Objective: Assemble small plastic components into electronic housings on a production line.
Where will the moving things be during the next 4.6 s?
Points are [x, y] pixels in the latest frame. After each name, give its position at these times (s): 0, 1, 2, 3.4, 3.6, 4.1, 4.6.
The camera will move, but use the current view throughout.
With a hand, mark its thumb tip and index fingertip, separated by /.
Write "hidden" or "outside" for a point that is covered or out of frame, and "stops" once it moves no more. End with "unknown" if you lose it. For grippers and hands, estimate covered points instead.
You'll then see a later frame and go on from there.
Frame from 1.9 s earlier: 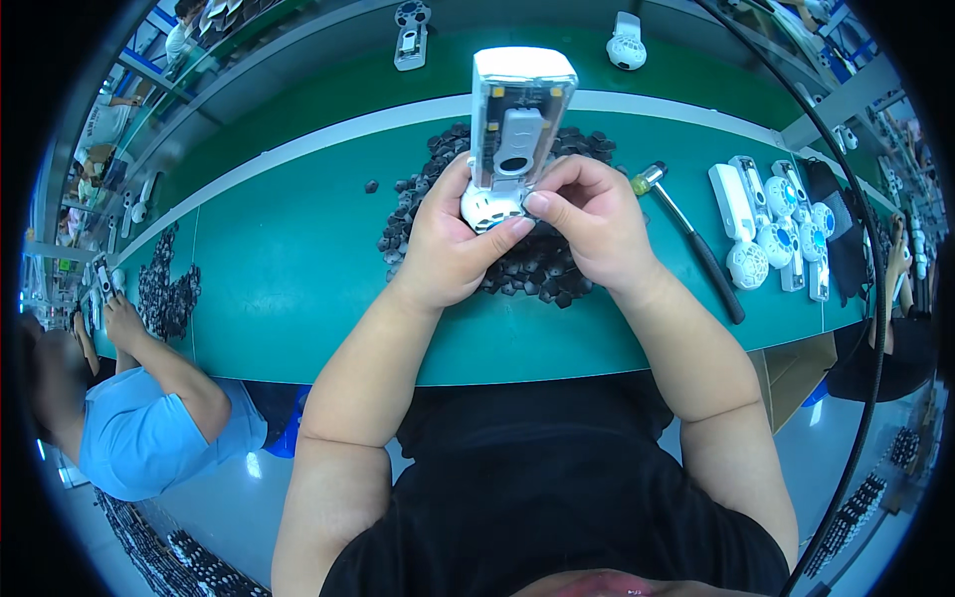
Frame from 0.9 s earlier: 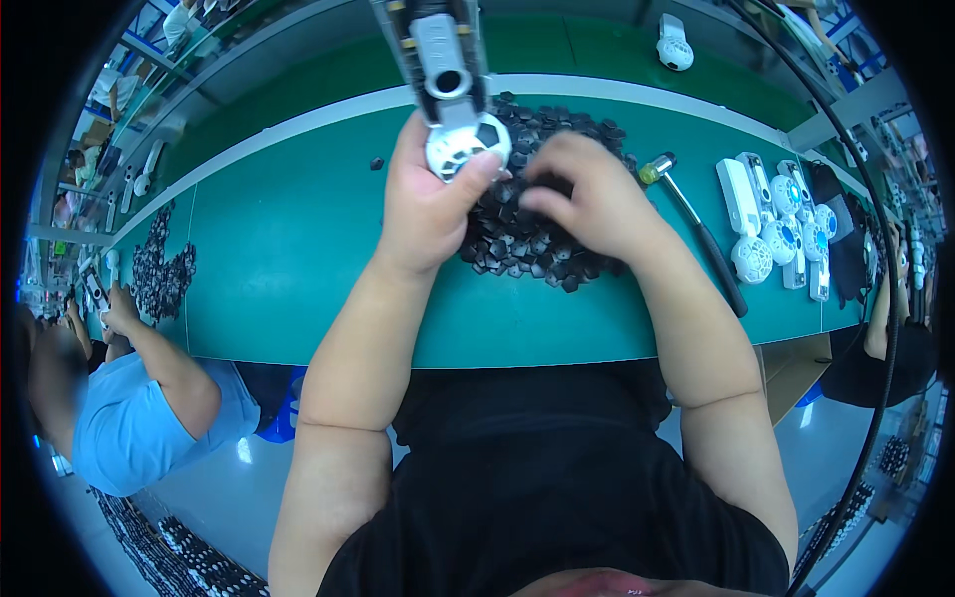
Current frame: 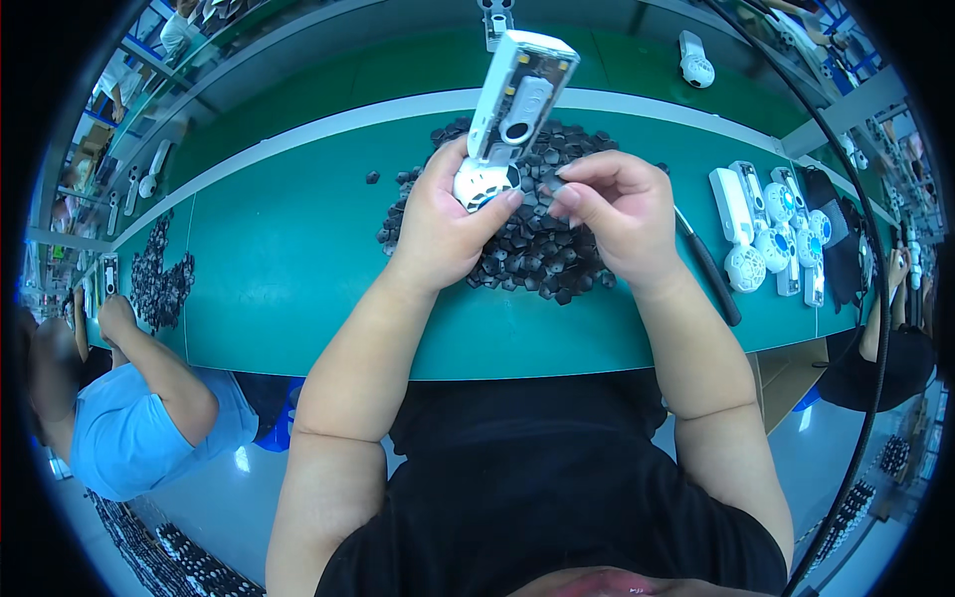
white handheld fan: [510, 122] [566, 167] [566, 157] [444, 18] [468, 22] stops
white handheld fan: [737, 230] [737, 230] [737, 230] [738, 217] [744, 171] [396, 129] [440, 96]
left hand: [519, 196]/[498, 145] [542, 225]/[531, 167] [525, 229]/[517, 180] [467, 45]/[452, 2] [579, 131]/[556, 85] [416, 135]/[434, 118] [486, 166]/[455, 119]
right hand: [552, 203]/[557, 182] [555, 213]/[558, 198] [514, 240]/[527, 124] [737, 260]/[760, 236] [773, 226]/[742, 191] [560, 198]/[566, 188] [555, 207]/[554, 193]

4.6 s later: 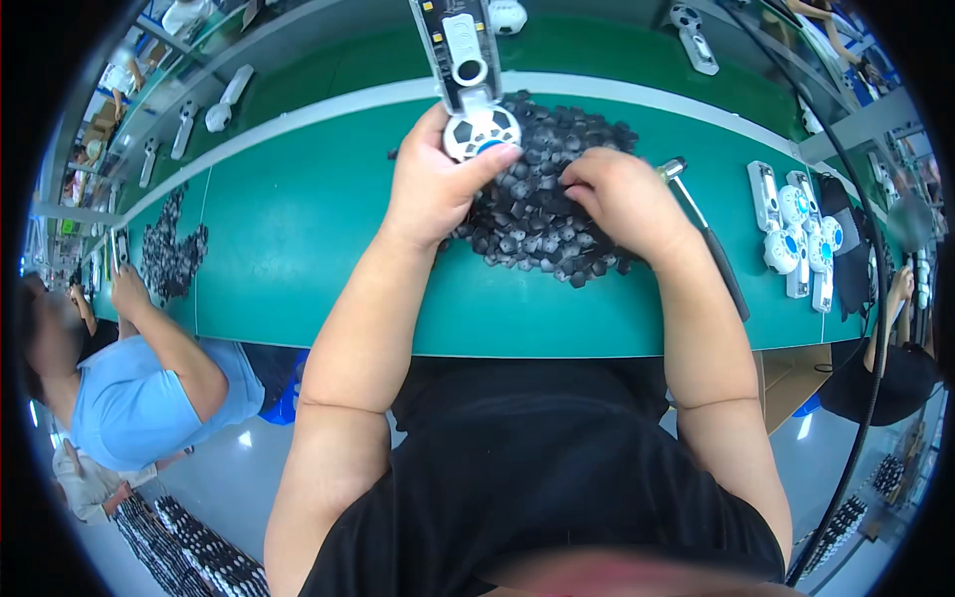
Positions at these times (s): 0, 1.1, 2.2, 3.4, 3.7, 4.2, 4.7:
white handheld fan: [469, 82] [540, 35] stops
white handheld fan: [771, 219] [637, 123] [488, 220] [497, 223] [494, 230] [488, 227] [470, 217]
black pentagon piece: hidden hidden [567, 176] [560, 176] [536, 184] [518, 183] [502, 164]
left hand: [508, 151]/[479, 106] [576, 234]/[545, 108] [472, 131]/[513, 166] [493, 142]/[528, 165] [512, 159]/[531, 169] [512, 169]/[521, 166] [482, 146]/[493, 157]
right hand: [571, 195]/[570, 182] [702, 156]/[667, 154] [556, 196]/[576, 193] [552, 174]/[565, 168] [534, 175]/[537, 185] [516, 178]/[500, 143] [553, 196]/[550, 180]

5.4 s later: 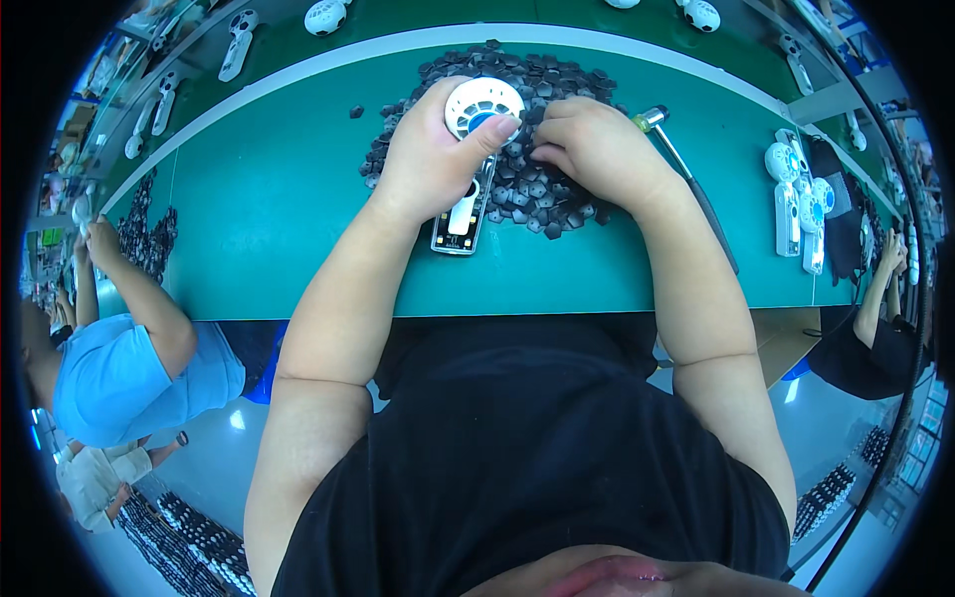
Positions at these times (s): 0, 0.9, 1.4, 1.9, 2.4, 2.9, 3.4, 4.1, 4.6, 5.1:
white handheld fan: [472, 161] [483, 165] [478, 166] [484, 168] [483, 166] [486, 170] [478, 324] [394, 56] [444, 59] [462, 70]
black pentagon piece: hidden [549, 142] [538, 123] [525, 129] [519, 140] [522, 147] hidden hidden hidden hidden
black pentagon piece: hidden hidden hidden hidden hidden hidden hidden hidden [540, 116] [524, 134]
left hand: [513, 117]/[492, 104] [535, 157]/[498, 99] [530, 165]/[497, 103] [541, 177]/[505, 104] [535, 175]/[500, 102] [544, 184]/[500, 104] [488, 336]/[510, 260] [402, 63]/[435, 36] [492, 112]/[498, 74] [500, 123]/[486, 71]
right hand: [543, 150]/[545, 138] [556, 146]/[564, 141] [547, 132]/[554, 127] [525, 117]/[515, 105] [522, 122]/[480, 88] [520, 133]/[484, 88] [551, 125]/[545, 104] [537, 140]/[538, 127] [556, 129]/[554, 116] [529, 132]/[530, 116]

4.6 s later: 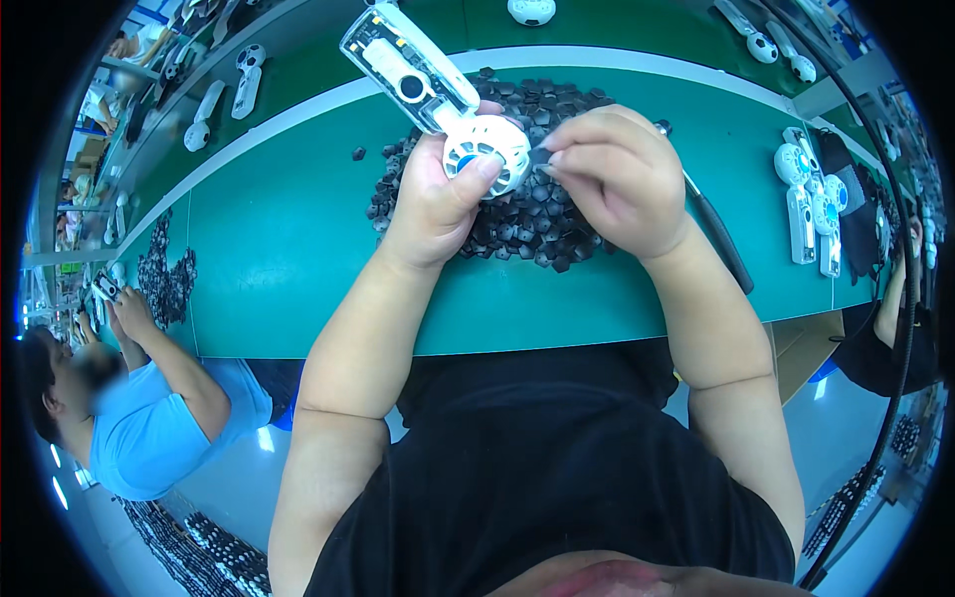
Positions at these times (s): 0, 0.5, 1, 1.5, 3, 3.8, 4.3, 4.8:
white handheld fan: [440, 101] [458, 115] [453, 119] [419, 109] [513, 134] [417, 114] [465, 111] [541, 153]
black pentagon piece: [540, 155] [528, 173] [518, 186] hidden hidden hidden hidden hidden
left hand: [492, 155]/[497, 110] [501, 166]/[485, 108] [505, 177]/[472, 110] [502, 151]/[473, 98] [545, 207]/[526, 135] [483, 136]/[455, 100] [513, 164]/[481, 111] [543, 219]/[533, 150]
right hand: [558, 166]/[554, 155] [532, 170]/[532, 152] [515, 179]/[490, 128] [556, 153]/[555, 132] [532, 177]/[514, 133] [537, 161]/[545, 152] [552, 185]/[566, 181] [562, 177]/[568, 166]

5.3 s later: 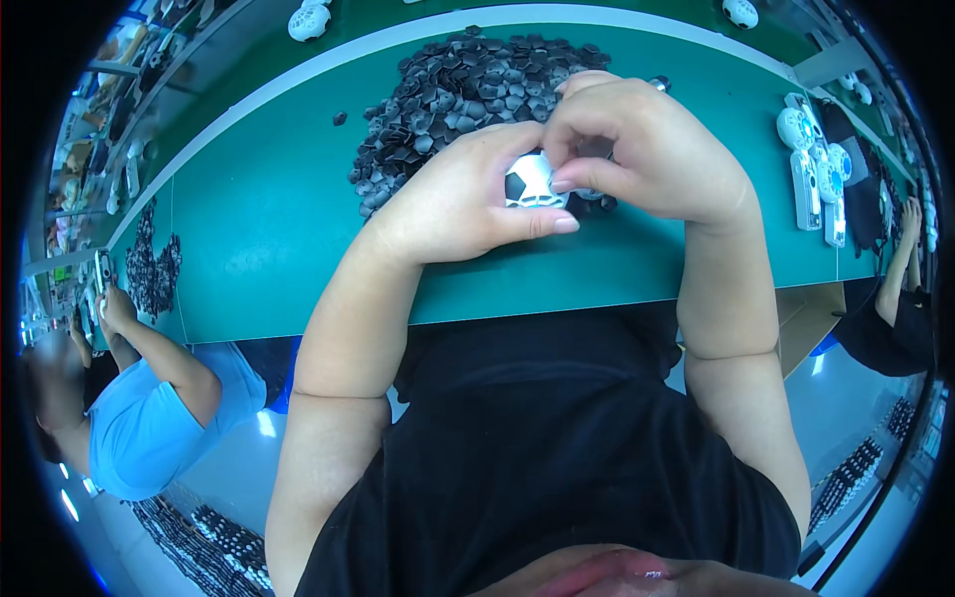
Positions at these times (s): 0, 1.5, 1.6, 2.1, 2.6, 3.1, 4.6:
white handheld fan: [549, 167] [417, 20] [331, 10] [300, 0] [244, 31] [244, 31] hidden
white handheld fan: [801, 167] [801, 167] [801, 167] [797, 160] [391, 124] [392, 163] [375, 192]
left hand: [563, 222]/[560, 164] [376, 46]/[394, 43] [301, 33]/[315, 32] [306, 12]/outside [332, 34]/[388, 30] [394, 80]/[416, 80] [365, 108]/[417, 78]
right hand: [562, 182]/[567, 161] [550, 159]/[542, 83] [642, 149]/[651, 89] [787, 196]/[805, 213] [474, 120]/[505, 105] [479, 141]/[479, 127] [490, 163]/[484, 164]

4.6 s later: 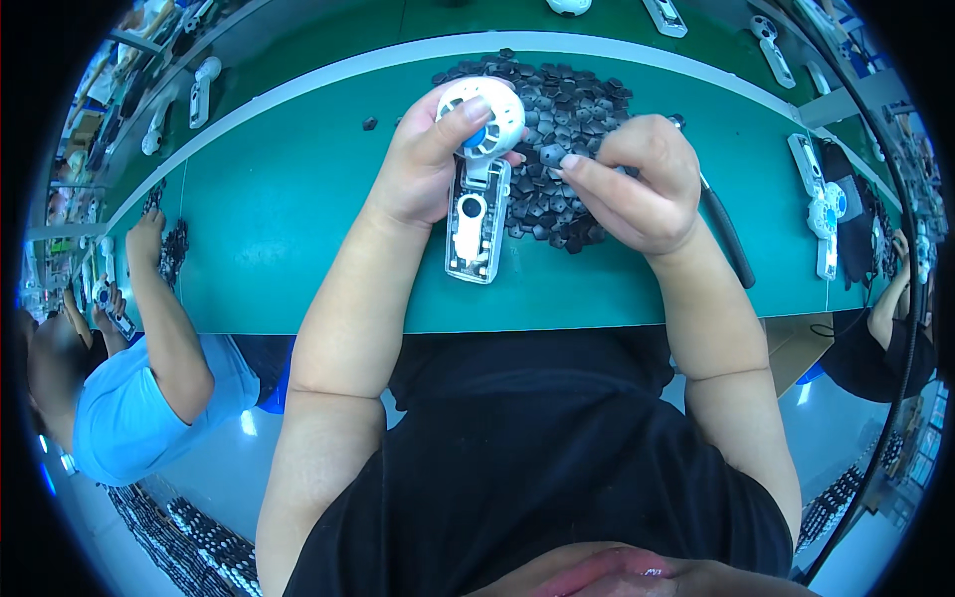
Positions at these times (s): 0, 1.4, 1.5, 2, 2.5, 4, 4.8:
white handheld fan: [479, 176] [456, 207] [447, 212] [393, 225] [425, 214] [601, 209] [441, 6]
black pentagon piece: [552, 155] [509, 145] [508, 146] hidden hidden hidden hidden
left hand: [479, 98]/[510, 87] [497, 145]/[492, 96] [497, 150]/[490, 97] [478, 141]/[467, 103] [522, 170]/[494, 113] [595, 236]/[593, 174] [372, 20]/[432, 15]
right hand: [576, 172]/[583, 169] [513, 133]/[488, 84] [509, 140]/[476, 81] [537, 191]/[532, 167] [538, 176]/[543, 165] [585, 207]/[612, 171] [587, 174]/[587, 161]

